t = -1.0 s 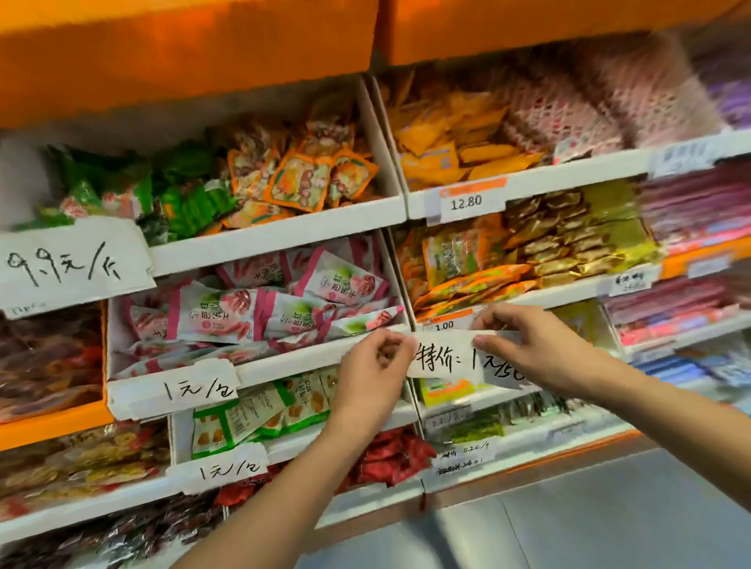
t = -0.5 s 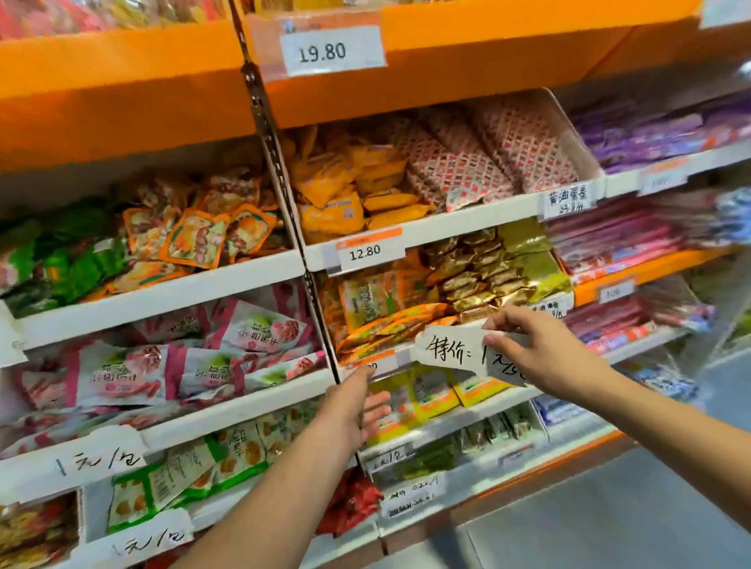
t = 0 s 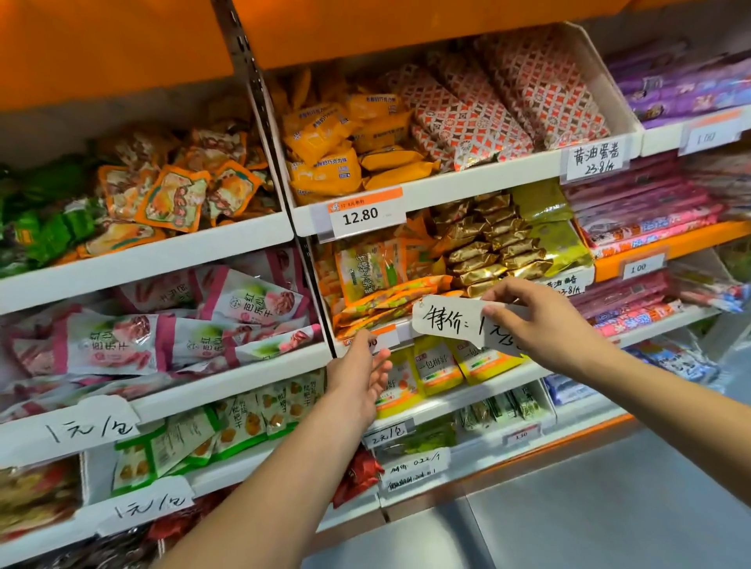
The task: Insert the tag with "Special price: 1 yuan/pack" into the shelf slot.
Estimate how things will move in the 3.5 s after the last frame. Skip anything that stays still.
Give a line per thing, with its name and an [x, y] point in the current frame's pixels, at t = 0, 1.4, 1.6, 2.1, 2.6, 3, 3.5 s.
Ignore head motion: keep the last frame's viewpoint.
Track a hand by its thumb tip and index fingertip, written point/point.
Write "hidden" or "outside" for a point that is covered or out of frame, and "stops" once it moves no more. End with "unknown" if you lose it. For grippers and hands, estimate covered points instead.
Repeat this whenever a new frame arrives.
white handwritten special-price tag: [469, 324] [423, 317] [418, 321] [399, 328] [387, 330] stops
right hand: [487, 305]/[485, 308] [435, 296]/[434, 302] [425, 301]/[425, 306] [407, 307]/[405, 304] [394, 310]/[391, 309] [407, 310]/[401, 300] [422, 307]/[421, 290]

